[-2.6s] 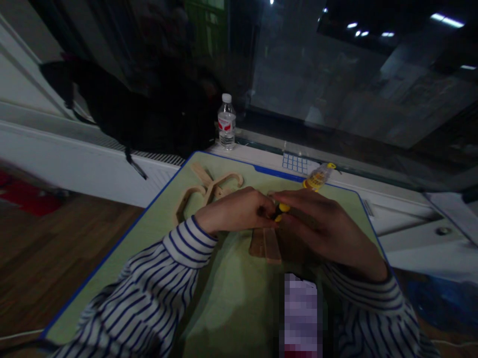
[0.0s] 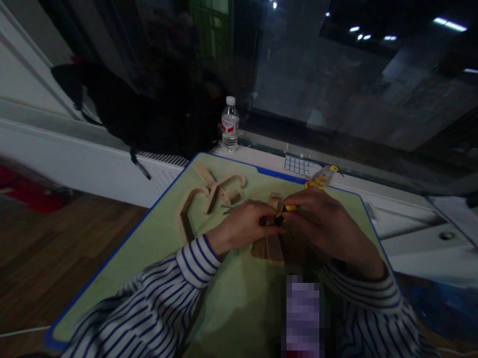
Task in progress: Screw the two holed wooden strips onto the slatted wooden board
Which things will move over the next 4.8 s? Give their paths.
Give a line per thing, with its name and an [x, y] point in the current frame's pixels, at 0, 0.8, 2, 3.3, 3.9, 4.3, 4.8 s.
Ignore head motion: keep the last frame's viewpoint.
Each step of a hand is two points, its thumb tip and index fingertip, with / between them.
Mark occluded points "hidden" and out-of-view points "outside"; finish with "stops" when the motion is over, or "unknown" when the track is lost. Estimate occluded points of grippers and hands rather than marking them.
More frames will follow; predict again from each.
right hand: [286, 217]/[281, 205] [282, 220]/[279, 210] [278, 220]/[274, 210] [287, 220]/[273, 205] [281, 220]/[276, 207] [280, 220]/[271, 210] [282, 218]/[274, 207]

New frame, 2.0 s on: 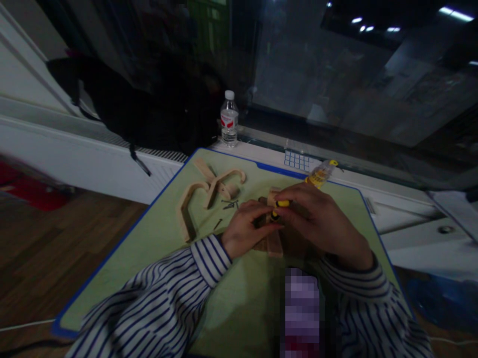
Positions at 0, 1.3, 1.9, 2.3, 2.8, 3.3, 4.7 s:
left hand: [281, 226]/[278, 214] [278, 221]/[276, 214] [279, 223]/[276, 214] [276, 220]/[279, 216] [280, 262]/[281, 242] [283, 261]/[283, 245] [287, 264]/[280, 243]
right hand: [278, 214]/[273, 204] [286, 214]/[272, 199] [280, 213]/[275, 201] [279, 213]/[270, 204] [281, 212]/[273, 201] [285, 213]/[271, 198] [287, 218]/[280, 203]

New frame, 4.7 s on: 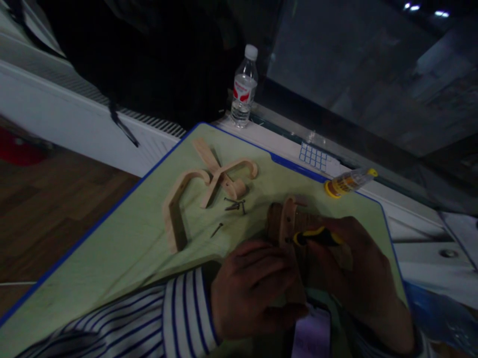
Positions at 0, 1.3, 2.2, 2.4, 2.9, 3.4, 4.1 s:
right hand: [314, 245]/[313, 226] [313, 248]/[315, 232] [310, 248]/[304, 229] [312, 241]/[314, 221] [310, 238]/[310, 216] [315, 246]/[305, 223] [308, 241]/[309, 216]

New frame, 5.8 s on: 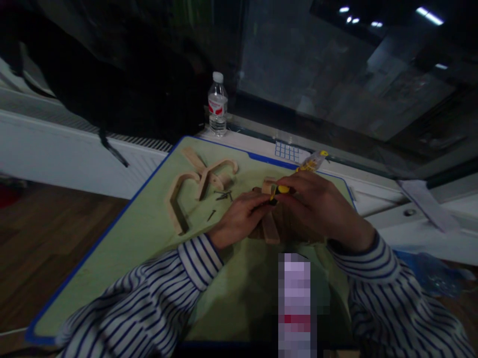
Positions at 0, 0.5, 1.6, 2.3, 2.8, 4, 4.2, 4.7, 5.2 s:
left hand: [272, 207]/[279, 201] [274, 208]/[273, 202] [271, 208]/[280, 206] [270, 209]/[274, 205] [256, 205]/[263, 203] [278, 212]/[274, 199] [276, 208]/[277, 203] [275, 210]/[274, 201] [270, 207]/[276, 203]
right hand: [280, 199]/[273, 186] [285, 198]/[270, 184] [278, 198]/[276, 190] [277, 199]/[277, 203] [279, 198]/[287, 197] [286, 200]/[272, 197] [285, 197]/[278, 195] [278, 195]/[272, 187] [279, 195]/[271, 189]

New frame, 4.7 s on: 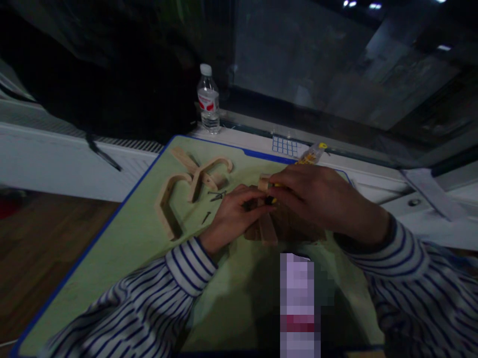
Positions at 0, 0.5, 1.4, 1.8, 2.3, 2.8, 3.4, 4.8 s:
yellow and black screwdriver: [274, 193] [274, 193] [272, 191] [270, 193] [258, 192] [271, 188] [264, 194] [268, 194]
left hand: [272, 209]/[271, 199] [267, 206]/[273, 202] [265, 206]/[270, 206] [263, 209]/[263, 206] [256, 205]/[251, 215] unknown
right hand: [273, 195]/[267, 186] [274, 194]/[266, 188] [273, 196]/[266, 188] [270, 198]/[266, 189] [271, 193]/[261, 192] [267, 194]/[258, 188] stops

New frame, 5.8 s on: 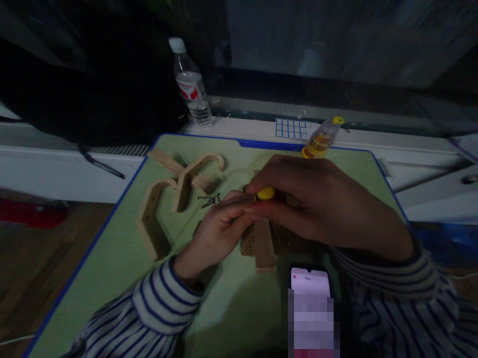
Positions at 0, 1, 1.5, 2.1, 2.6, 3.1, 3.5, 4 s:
yellow and black screwdriver: [265, 195] [265, 194] [260, 206] [265, 197] [264, 196] [267, 192] [263, 194] [263, 196]
left hand: [259, 214]/[268, 210] [261, 215]/[268, 206] [265, 217]/[263, 207] [264, 219]/[266, 205] [261, 213]/[262, 220] [265, 215]/[263, 206] [261, 214]/[265, 215] [263, 216]/[262, 204]
right hand: [256, 210]/[249, 200] [256, 204]/[250, 196] [266, 209]/[248, 211] [256, 206]/[249, 195] [259, 206]/[242, 194] [260, 209]/[242, 187] [262, 201]/[257, 197] [259, 208]/[246, 200]

